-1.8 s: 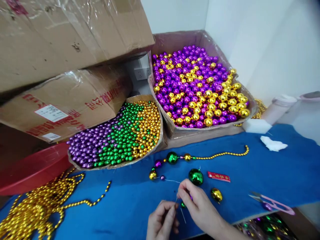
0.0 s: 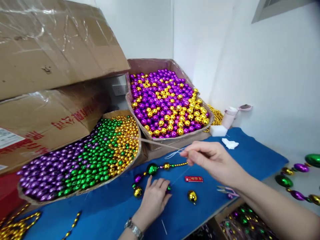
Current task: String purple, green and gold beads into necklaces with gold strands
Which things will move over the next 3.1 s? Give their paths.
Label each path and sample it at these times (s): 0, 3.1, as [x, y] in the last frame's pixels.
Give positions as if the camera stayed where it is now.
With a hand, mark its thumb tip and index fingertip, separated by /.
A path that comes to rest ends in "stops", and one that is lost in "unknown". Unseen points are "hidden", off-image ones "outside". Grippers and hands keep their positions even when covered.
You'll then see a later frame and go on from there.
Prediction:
partly strung bead necklace with gold strand: [152, 169] [161, 175]
large green bead: [168, 189] [136, 200]
large gold bead: [192, 197] [184, 194]
long beading needle with white thread: [160, 144] [195, 208]
left hand: [168, 193]/[172, 184] [188, 196]/[181, 186]
right hand: [188, 155]/[182, 157] [211, 219]/[206, 224]

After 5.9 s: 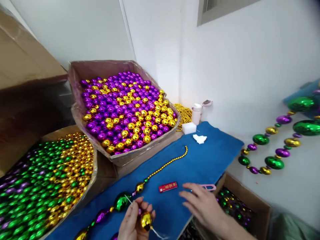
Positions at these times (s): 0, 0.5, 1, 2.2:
partly strung bead necklace with gold strand: [122, 201] [120, 204] [116, 207] [112, 214]
large gold bead: [146, 221] [144, 228] [142, 237] hidden
pink thread snips: [206, 187] [199, 174] [201, 175] [201, 175]
long beading needle with white thread: [129, 200] [128, 205] [126, 210] [151, 164]
right hand: [186, 202]/[179, 196] [203, 178]/[198, 173] [176, 188]/[171, 184] [155, 179]/[152, 184]

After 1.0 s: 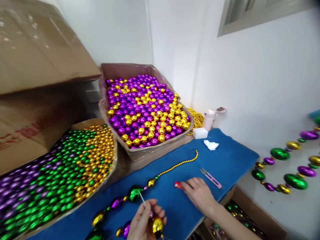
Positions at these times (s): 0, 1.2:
partly strung bead necklace with gold strand: [134, 194] [129, 201]
long beading needle with white thread: [142, 199] [167, 161]
left hand: [153, 202]/[154, 202] [153, 218]/[157, 222]
right hand: [185, 189]/[181, 184] [170, 174]/[167, 179]

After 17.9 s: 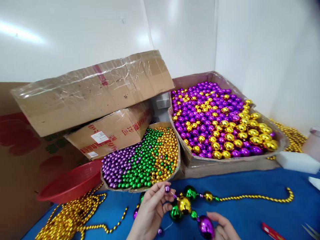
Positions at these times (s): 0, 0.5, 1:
left hand: [165, 187]/[169, 185] [173, 193]/[176, 191] [194, 211]/[195, 216]

